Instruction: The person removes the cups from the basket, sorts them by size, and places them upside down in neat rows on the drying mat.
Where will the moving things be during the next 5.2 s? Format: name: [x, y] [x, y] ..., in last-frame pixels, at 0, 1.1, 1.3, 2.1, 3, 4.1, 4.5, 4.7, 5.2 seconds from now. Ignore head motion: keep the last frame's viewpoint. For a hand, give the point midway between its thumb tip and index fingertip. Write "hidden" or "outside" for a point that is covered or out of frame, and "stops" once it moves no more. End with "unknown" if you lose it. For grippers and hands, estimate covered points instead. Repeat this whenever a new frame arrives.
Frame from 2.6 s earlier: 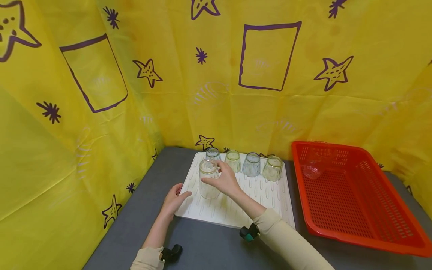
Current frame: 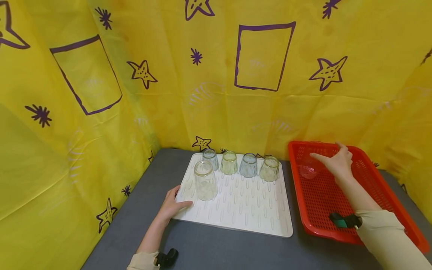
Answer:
tall pink transparent glass: [312, 161] [313, 161] [316, 158] [323, 154] [286, 175] [254, 201] [252, 205] [251, 205] [248, 199]
left hand: [182, 196] [181, 196] [182, 196] [181, 195] [180, 178] [247, 202] [250, 204] [250, 204] [241, 197]
right hand: [325, 148] [321, 151] [322, 150] [331, 142] [290, 164] [253, 197] [250, 202] [249, 202] [256, 204]

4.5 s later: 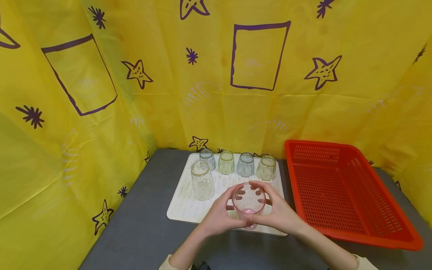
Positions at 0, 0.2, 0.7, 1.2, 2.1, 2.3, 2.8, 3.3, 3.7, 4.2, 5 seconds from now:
tall pink transparent glass: [248, 204] [248, 204] [245, 199] [245, 198] [250, 201] [248, 204] [247, 204] [246, 202] [245, 200] [242, 197] [238, 182]
left hand: [247, 203] [247, 204] [238, 196] [232, 193] [225, 193] [227, 194] [230, 198] [226, 197] [225, 196] [216, 193] [180, 190]
right hand: [247, 201] [246, 201] [252, 203] [251, 205] [253, 207] [253, 209] [253, 209] [257, 197] [256, 198] [253, 192] [243, 176]

